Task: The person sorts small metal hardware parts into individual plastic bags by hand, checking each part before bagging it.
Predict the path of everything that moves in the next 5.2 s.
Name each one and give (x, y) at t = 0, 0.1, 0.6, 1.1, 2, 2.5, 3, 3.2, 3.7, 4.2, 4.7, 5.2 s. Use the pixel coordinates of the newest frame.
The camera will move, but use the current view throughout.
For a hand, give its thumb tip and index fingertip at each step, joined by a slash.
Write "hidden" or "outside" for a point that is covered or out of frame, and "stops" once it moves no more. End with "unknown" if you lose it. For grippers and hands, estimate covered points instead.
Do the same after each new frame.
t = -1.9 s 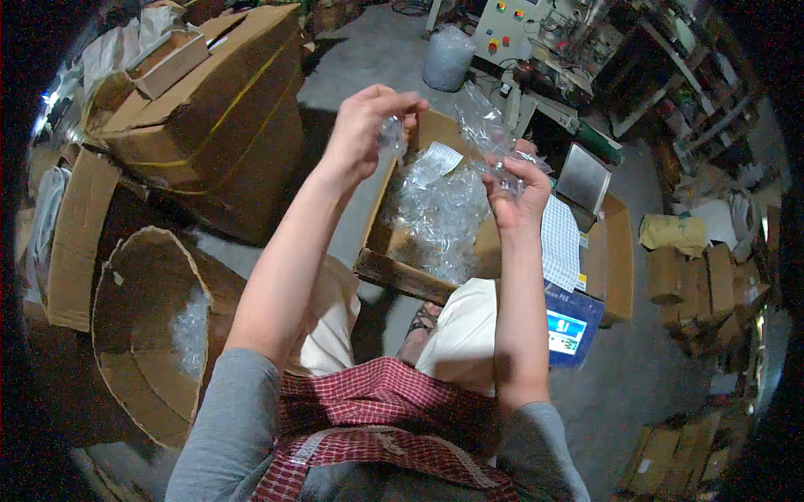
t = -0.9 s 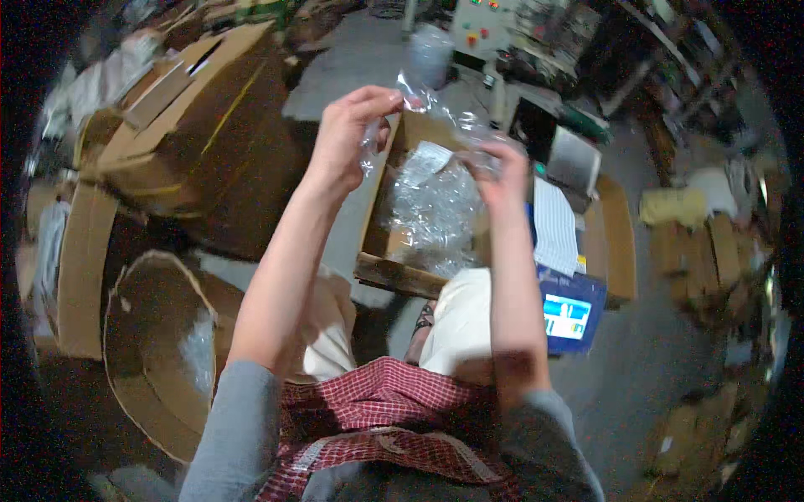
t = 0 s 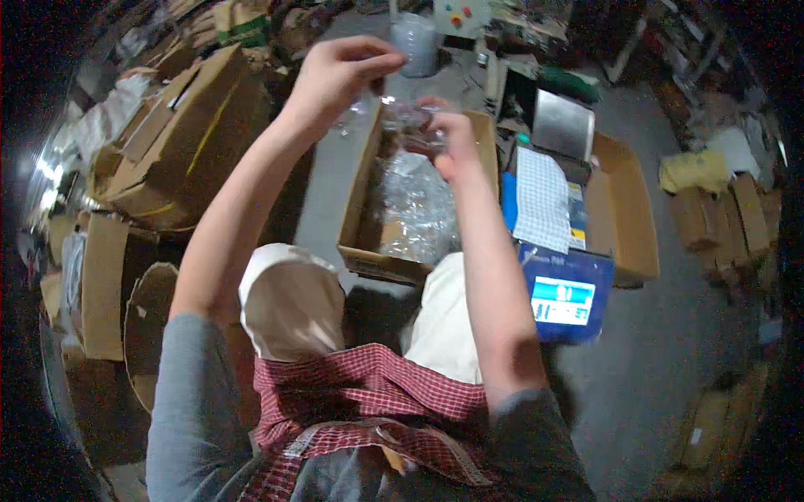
bunch of small clear hardware bags: (412, 125) (406, 126) (380, 124) (370, 140) (383, 141) (379, 142) (401, 139) (396, 137) (387, 142) (398, 141) (396, 141) (402, 137)
bunch of small clear hardware bags: (356, 115) (313, 133) (312, 151) (313, 176) (270, 170) (147, 303) (127, 341) (128, 346) (128, 317) (127, 330) (124, 330) (127, 336)
left hand: (403, 67)/(402, 69) (353, 83)/(351, 86) (321, 119)/(316, 127) (333, 133)/(336, 128) (255, 141)/(270, 128) (120, 288)/(124, 270) (106, 327)/(101, 308) (105, 329)/(101, 317) (125, 336)/(120, 330) (124, 345)/(118, 339) stops
right hand: (425, 124)/(417, 105) (423, 126)/(413, 101) (410, 136)/(391, 93) (381, 143)/(357, 105) (385, 133)/(361, 109) (388, 137)/(364, 107) (399, 131)/(384, 106) (396, 130)/(380, 108) (385, 132)/(375, 113) (393, 129)/(387, 111) (385, 129)/(385, 114) (392, 126)/(395, 110)

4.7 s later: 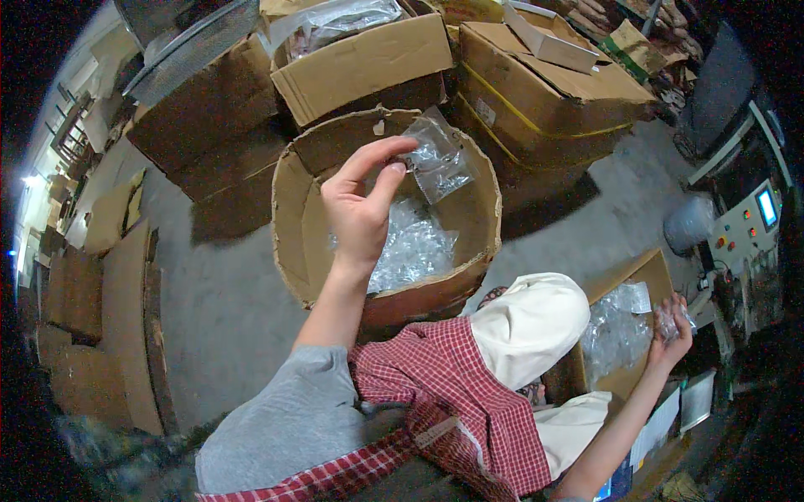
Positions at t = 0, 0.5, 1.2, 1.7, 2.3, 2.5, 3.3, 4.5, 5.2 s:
bunch of small clear hardware bags: (671, 321) (673, 321) (667, 321) (681, 325) (698, 331) (703, 332) (681, 318) (672, 294) (663, 267)
bunch of small clear hardware bags: (436, 161) (415, 160) hidden hidden hidden hidden hidden hidden hidden
small clear bag of metal parts: hidden hidden (553, 188) (682, 417) (651, 446) stops
left hand: (404, 168)/(408, 145) (399, 159)/(392, 141) (540, 195)/(540, 184) (692, 422)/(693, 418) (715, 387)/(719, 387) (718, 288)/(719, 277) (673, 289)/(671, 296) (649, 299)/(648, 269) (671, 263)/(680, 254)
right hand: (680, 313)/(682, 297) (681, 315)/(684, 300) (674, 312)/(675, 293) (680, 351)/(681, 336) (695, 333)/(695, 307) (703, 349)/(716, 305) (689, 359)/(703, 278) (702, 295)/(659, 300) (674, 310)/(672, 303)

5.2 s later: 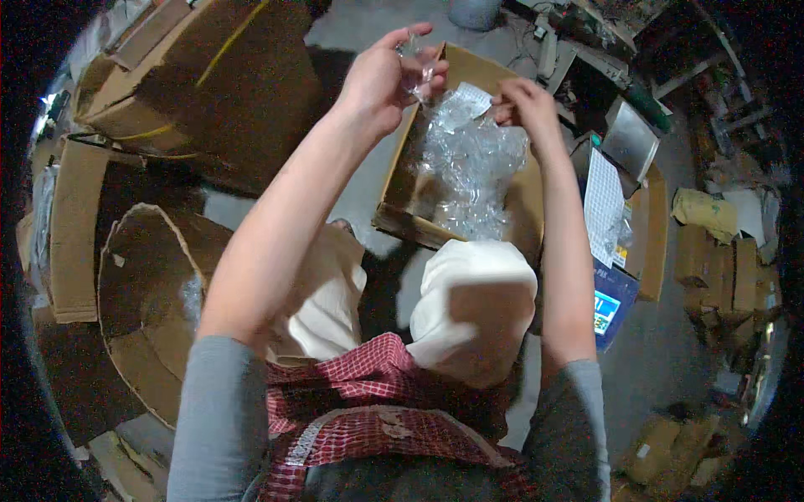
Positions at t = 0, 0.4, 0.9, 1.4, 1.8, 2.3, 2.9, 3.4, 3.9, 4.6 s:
bunch of small clear hardware bags: (417, 69) (377, 74) (412, 99) (427, 98) (418, 116) (408, 112) (450, 119) (427, 97) (441, 100) (429, 118)
left hand: (420, 56)/(430, 35) (402, 78)/(400, 74) (426, 105)/(417, 112) (426, 78)/(439, 85) (435, 111)/(445, 113) (417, 100)/(423, 92) (452, 111)/(450, 116) (424, 74)/(430, 78) (430, 67)/(451, 83) (435, 84)/(445, 98)
right hand: (506, 88)/(499, 83) (459, 195)/(466, 173) (485, 134)/(482, 130) (536, 74)/(481, 76) (478, 80)/(433, 79) (430, 212)/(435, 192) (504, 124)/(488, 92) (480, 113)/(471, 77) (471, 112)/(484, 70) (469, 115)/(480, 80)

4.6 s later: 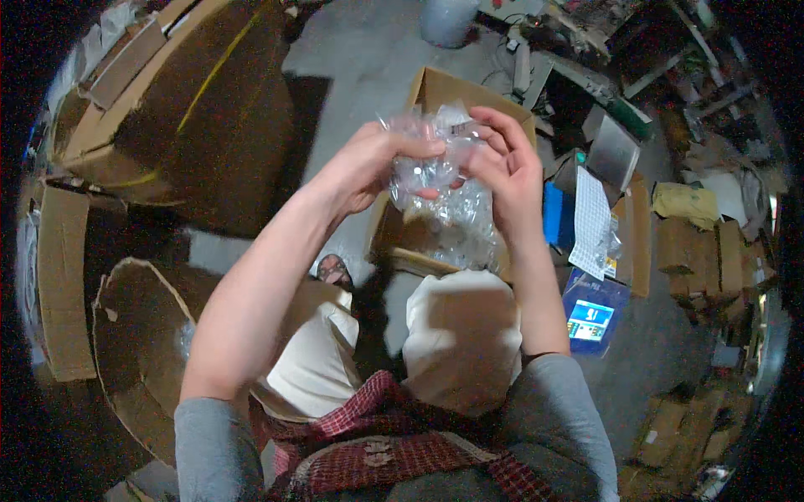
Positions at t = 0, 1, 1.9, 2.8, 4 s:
bunch of small clear hardware bags: hidden hidden (527, 113) (574, 147) (594, 178)
left hand: (439, 123)/(444, 135) (126, 304)/(120, 285) (491, 80)/(512, 87) (472, 97)/(479, 102) (535, 196)/(587, 182)
right hand: (471, 152)/(478, 113) (468, 210)/(467, 206) (539, 129)/(537, 122) (584, 145)/(570, 134) (587, 131)/(578, 129)

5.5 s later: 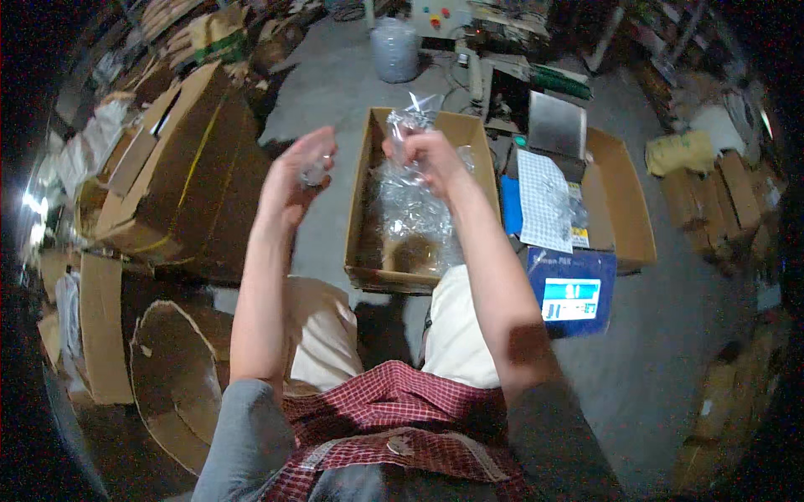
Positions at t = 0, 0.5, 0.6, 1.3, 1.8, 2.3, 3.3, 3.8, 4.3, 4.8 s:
bunch of small clear hardware bags: (412, 136) (354, 183) (358, 198) (185, 315) (180, 364) (206, 361) (187, 343) (166, 338) (169, 354) (190, 395)
left hand: (322, 144)/(331, 130) (308, 158)/(317, 151) (258, 152)/(269, 154) (190, 347)/(198, 360) (163, 389)/(170, 390) (171, 404)/(160, 390) (203, 378)/(210, 363) (170, 399)/(174, 387) (166, 404)/(169, 390) (186, 406)/(186, 392)
right hand: (405, 153)/(399, 144) (364, 205)/(358, 193) (349, 193)/(346, 181) (174, 316)/(179, 315) (181, 366)/(164, 363) (168, 331)/(159, 321) (182, 327)/(162, 300) (165, 325)/(154, 306) (172, 337)/(161, 332) (212, 391)/(197, 403)

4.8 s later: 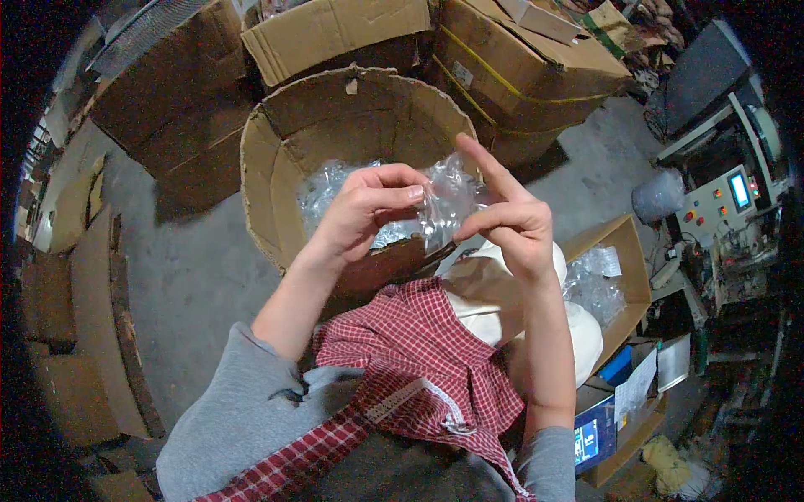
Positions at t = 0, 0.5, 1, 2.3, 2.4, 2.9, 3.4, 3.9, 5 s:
bunch of small clear hardware bags: (450, 201) (443, 197) (437, 193) (435, 186) (439, 186) (441, 188) (446, 196) (442, 227) (451, 190)
left hand: (417, 194)/(430, 187) (409, 197)/(416, 187) (391, 193)/(408, 184) (413, 182)/(416, 177) (413, 182)/(416, 177) (417, 183)/(419, 173) (432, 193)/(434, 172) (432, 201)/(429, 178) (433, 194)/(434, 197)
right hand: (490, 237)/(467, 222) (470, 204)/(475, 184) (476, 202)/(470, 179) (463, 188)/(447, 190) (467, 187)/(455, 182) (498, 207)/(500, 169) (461, 209)/(468, 193) (465, 212)/(456, 207) (468, 241)/(467, 221)

